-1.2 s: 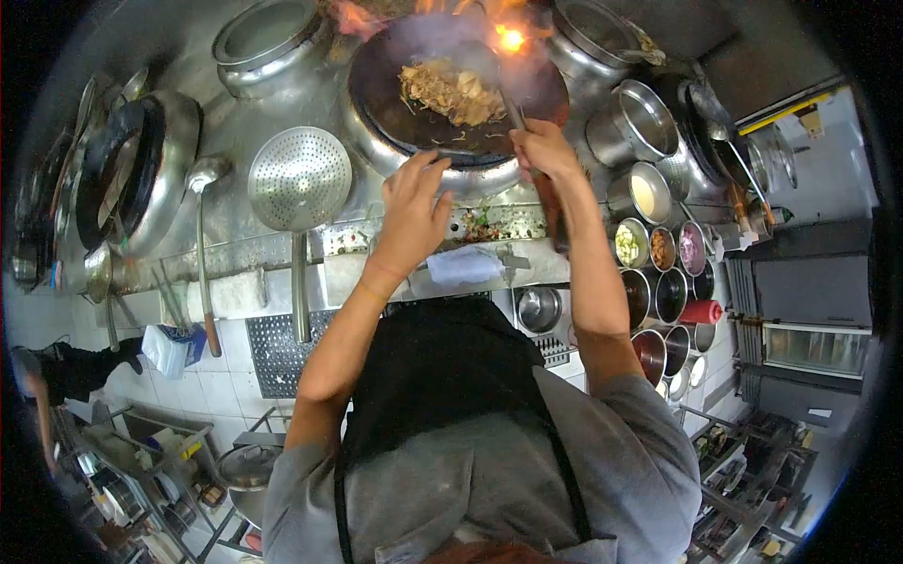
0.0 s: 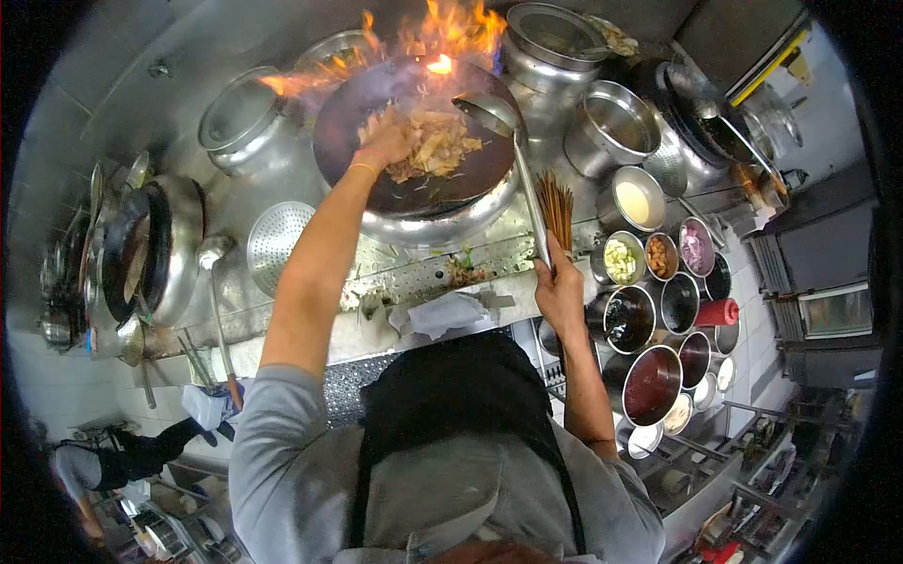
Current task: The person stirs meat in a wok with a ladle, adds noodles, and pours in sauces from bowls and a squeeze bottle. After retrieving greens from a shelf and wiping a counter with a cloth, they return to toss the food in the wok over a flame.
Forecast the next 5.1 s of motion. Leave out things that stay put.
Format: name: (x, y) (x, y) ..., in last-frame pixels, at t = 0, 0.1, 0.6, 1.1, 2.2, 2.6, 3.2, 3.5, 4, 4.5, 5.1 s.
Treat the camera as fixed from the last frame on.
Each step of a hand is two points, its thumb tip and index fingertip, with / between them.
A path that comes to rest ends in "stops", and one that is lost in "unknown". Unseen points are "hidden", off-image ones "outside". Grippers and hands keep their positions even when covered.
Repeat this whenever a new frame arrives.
long metal ladle: (525, 172) (526, 171) (530, 131) (506, 162) (450, 167) (466, 212) (477, 152) (501, 159) (473, 128) (459, 164) (493, 199)
left hand: (413, 138)/(402, 133) (413, 132)/(401, 128) (268, 546)/(239, 545) (247, 491)/(306, 523) (431, 235)/(420, 244) (424, 219)/(414, 229) (424, 200)/(418, 212) (428, 197)/(419, 212) (428, 197)/(420, 210) (427, 209)/(418, 223) (439, 200)/(431, 212)
right hand: (539, 262)/(550, 232) (543, 264)/(554, 232) (551, 177)/(553, 157) (544, 189)/(517, 158) (497, 219)/(495, 188) (518, 256)/(511, 220) (496, 240)/(503, 206) (497, 198)/(510, 175) (463, 153)/(466, 155) (510, 204)/(492, 172) (535, 231)/(523, 196)

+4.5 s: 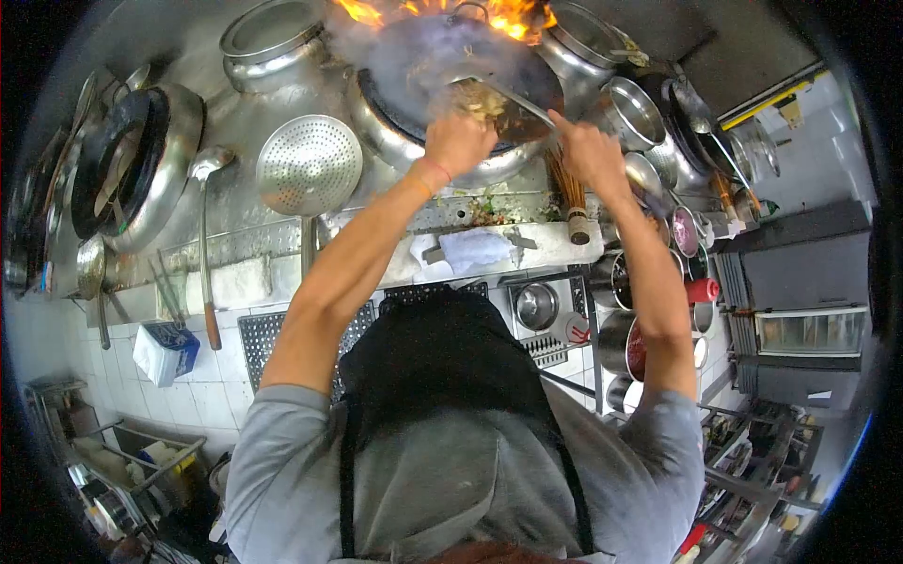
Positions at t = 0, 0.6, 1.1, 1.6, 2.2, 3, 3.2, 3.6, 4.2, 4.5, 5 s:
black wok: (463, 82) (464, 87) (472, 98) (470, 88) (462, 89) (462, 89) (462, 89) (466, 78) (460, 83) (462, 81) (465, 98)
long metal ladle: (525, 104) (553, 138) (549, 125) (562, 111) (564, 139) (504, 90) (519, 77) (508, 99) (536, 103) (519, 101) (550, 97)
small white cloth: hidden hidden hidden hidden (398, 231) (382, 204) (403, 153) (450, 96) (455, 115) (460, 112) (480, 151)
left hand: (494, 133)/(476, 147) (517, 123)/(499, 136) (516, 129)/(495, 143) (501, 147)/(486, 160) (410, 255)/(378, 235) (354, 205)/(396, 187) (392, 163)/(416, 164) (461, 115)/(465, 127) (458, 131)/(462, 135) (459, 120)/(461, 129) (471, 150)/(477, 152)
right hand: (564, 147)/(552, 117) (587, 170)/(579, 141) (592, 156)/(581, 130) (573, 137)/(573, 111) (557, 177)/(567, 154) (510, 110)/(509, 109) (509, 90)/(508, 91) (541, 138)/(532, 114) (560, 140)/(561, 116) (513, 104)/(514, 92) (586, 161)/(587, 138)

